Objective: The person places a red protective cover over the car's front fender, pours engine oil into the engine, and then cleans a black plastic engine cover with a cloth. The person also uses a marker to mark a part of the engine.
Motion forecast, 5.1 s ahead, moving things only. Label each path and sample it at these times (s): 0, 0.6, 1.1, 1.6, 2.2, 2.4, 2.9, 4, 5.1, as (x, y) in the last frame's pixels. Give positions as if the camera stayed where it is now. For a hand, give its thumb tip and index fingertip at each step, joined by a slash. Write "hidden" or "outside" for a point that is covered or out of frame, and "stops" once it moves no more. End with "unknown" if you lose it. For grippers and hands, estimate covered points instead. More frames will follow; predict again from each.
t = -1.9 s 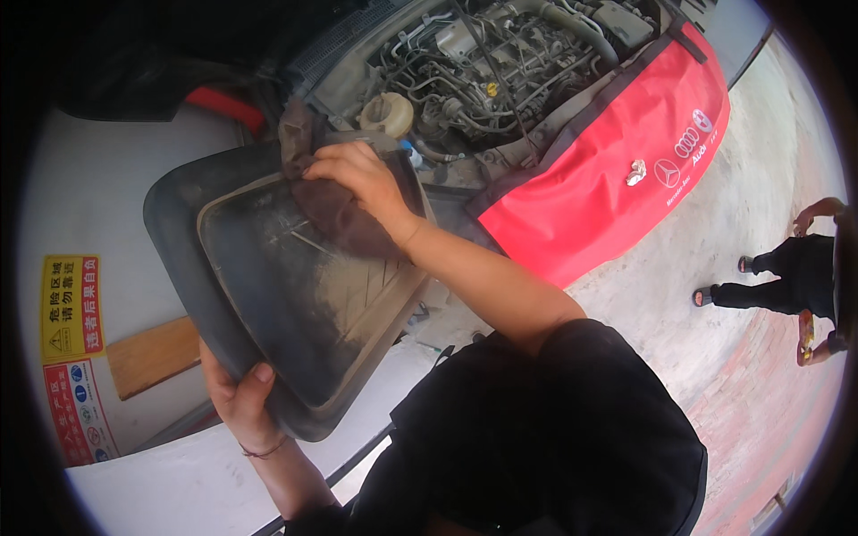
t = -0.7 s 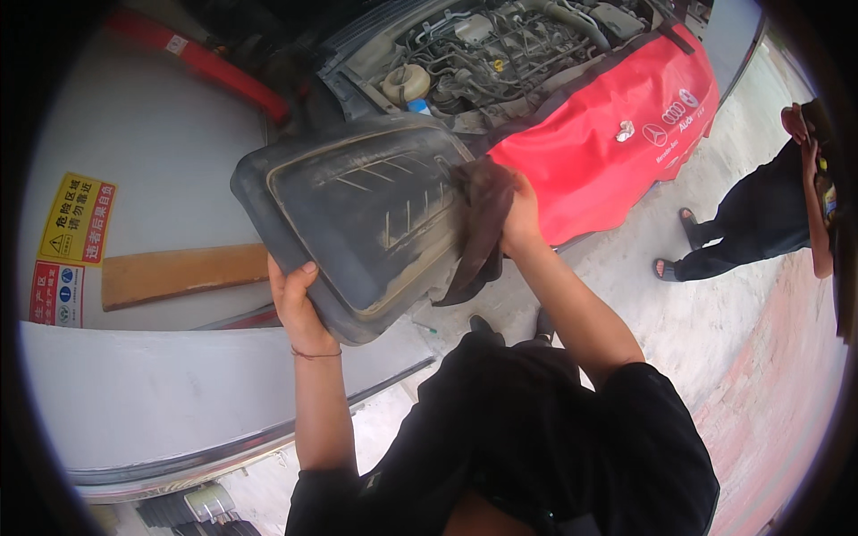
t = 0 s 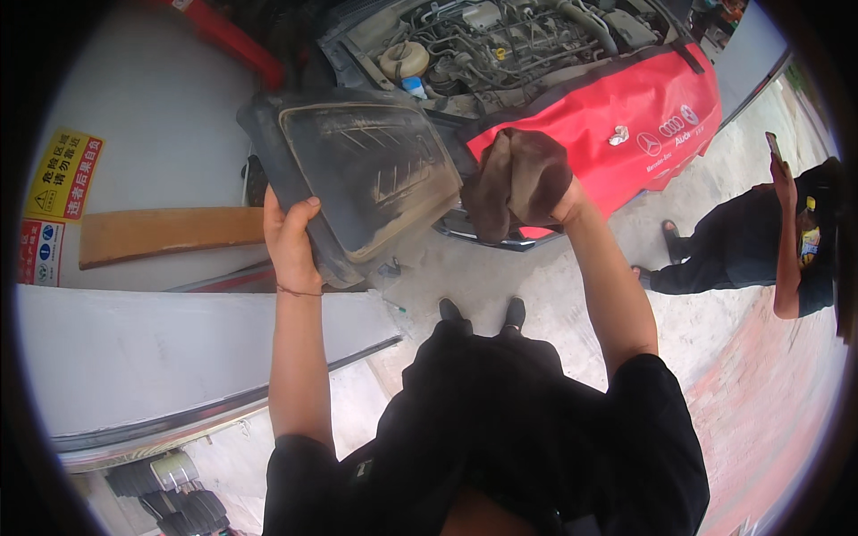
black plastic engine cover: (359, 177) (347, 155) (349, 141) (362, 146) (369, 112) (394, 123) (381, 147) (359, 147) (334, 165)
dark brown cleaning cloth: (516, 181) (337, 186) (333, 192) (379, 207) (388, 197) (411, 185) (473, 173) (416, 223) (424, 227)
left hand: (309, 200)/(299, 167) (296, 167)/(295, 145) (295, 151)/(296, 130) (323, 144)/(317, 127) (347, 91)/(365, 101) (350, 80)/(356, 93) (329, 112)/(333, 116) (303, 123)/(311, 127) (351, 267)/(315, 236)
right hand: (528, 155)/(510, 142) (334, 242)/(332, 202) (334, 237)/(329, 190) (366, 233)/(375, 186) (405, 198)/(398, 137) (403, 198)/(404, 156) (450, 192)/(449, 173) (388, 243)/(391, 219) (405, 188)/(402, 176)

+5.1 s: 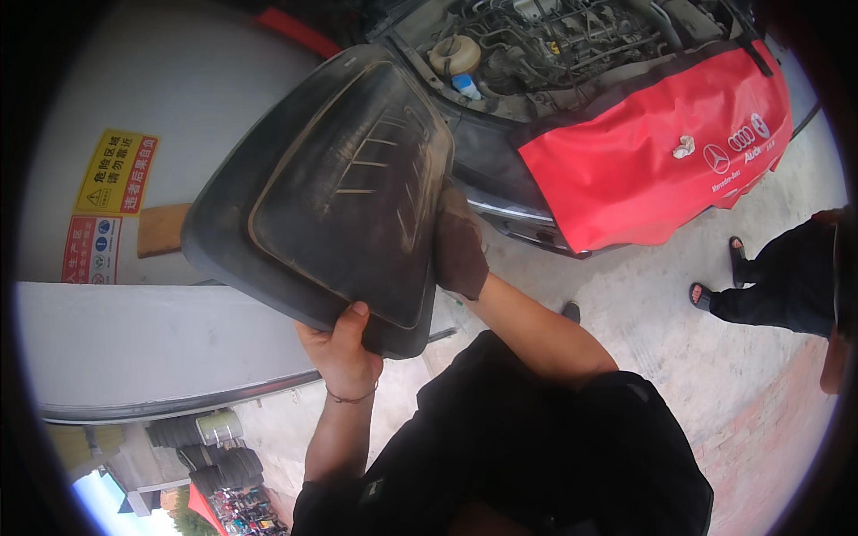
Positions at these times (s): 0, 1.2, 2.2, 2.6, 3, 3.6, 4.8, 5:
black plastic engine cover: (342, 201) (347, 204) (358, 202) (359, 180) (391, 214) (394, 205) (379, 153) (352, 141)
dark brown cleaning cloth: (460, 244) (452, 195) (390, 206) (386, 153) (424, 149) (437, 121) (455, 83) (367, 67)
left hand: (357, 303)/(326, 271) (333, 303)/(313, 261) (385, 301)/(365, 262) (378, 290)/(356, 256) (381, 306)/(358, 268) (384, 327)/(379, 319) (325, 234)/(325, 219) (318, 206)/(321, 186)
right hand: (441, 203)/(439, 189) (434, 205)/(438, 168) (375, 194)/(368, 163) (361, 209)/(352, 176) (385, 218)/(370, 208) (467, 189)/(441, 157) (432, 73)/(438, 62) (370, 68)/(374, 50)

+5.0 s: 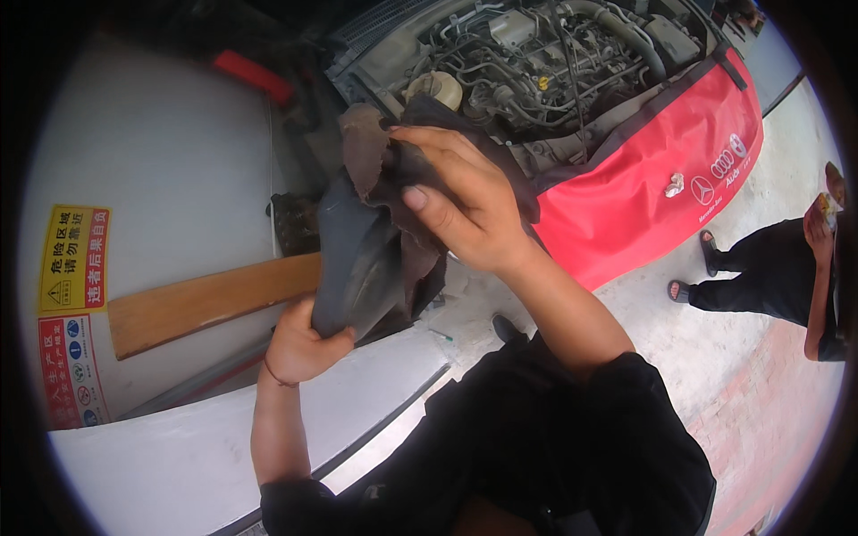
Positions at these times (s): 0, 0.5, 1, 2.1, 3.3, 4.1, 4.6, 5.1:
black plastic engine cover: (369, 248) (420, 180) (408, 168) (382, 172) (384, 202) (380, 220) (382, 235) (384, 231)
dark brown cleaning cloth: (409, 181) (501, 169) (505, 157) (442, 125) (463, 278) (488, 186) (412, 280) (367, 300)
left hand: (348, 333)/(344, 307) (353, 263)/(356, 221) (333, 227)/(337, 177) (314, 208)/(319, 165) (286, 224)/(291, 184) (281, 248)/(284, 221) (296, 274)/(294, 245) (297, 268)/(296, 239)
right hand: (418, 187)/(411, 152) (500, 131)/(488, 133) (487, 142)/(492, 140) (410, 160)/(408, 126) (476, 230)/(470, 222) (490, 172)/(496, 156) (426, 304)/(425, 276) (383, 325)/(372, 317)

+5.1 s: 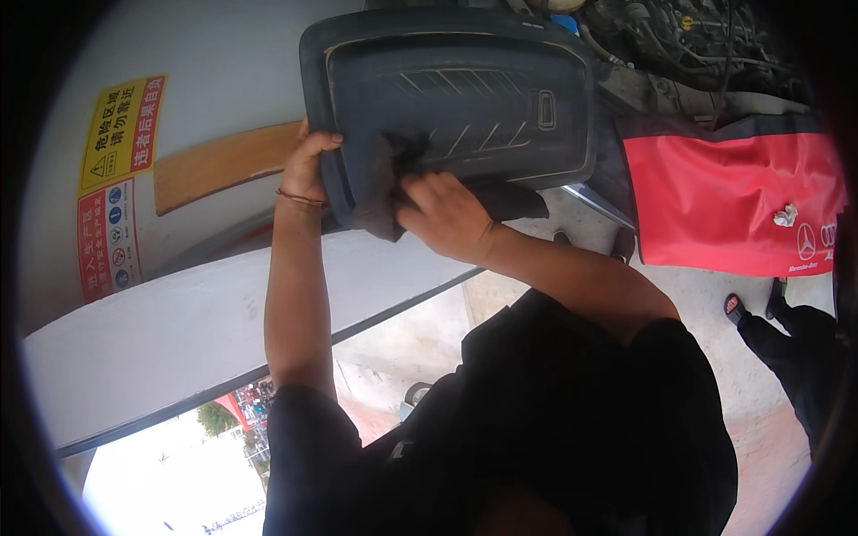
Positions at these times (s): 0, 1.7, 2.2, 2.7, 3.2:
black plastic engine cover: (449, 114) (466, 124) (449, 114) (445, 120) (446, 100)
dark brown cleaning cloth: (409, 188) (564, 171) (429, 109) (444, 35) (365, 13)
left hand: (337, 140)/(344, 107) (349, 157)/(352, 112) (369, 151)/(366, 103) (377, 165)/(370, 119) (381, 147)/(377, 98)
right hand: (419, 220)/(408, 208) (561, 188)/(564, 183) (413, 130)/(410, 99) (428, 34)/(429, 16) (387, 10)/(370, 4)

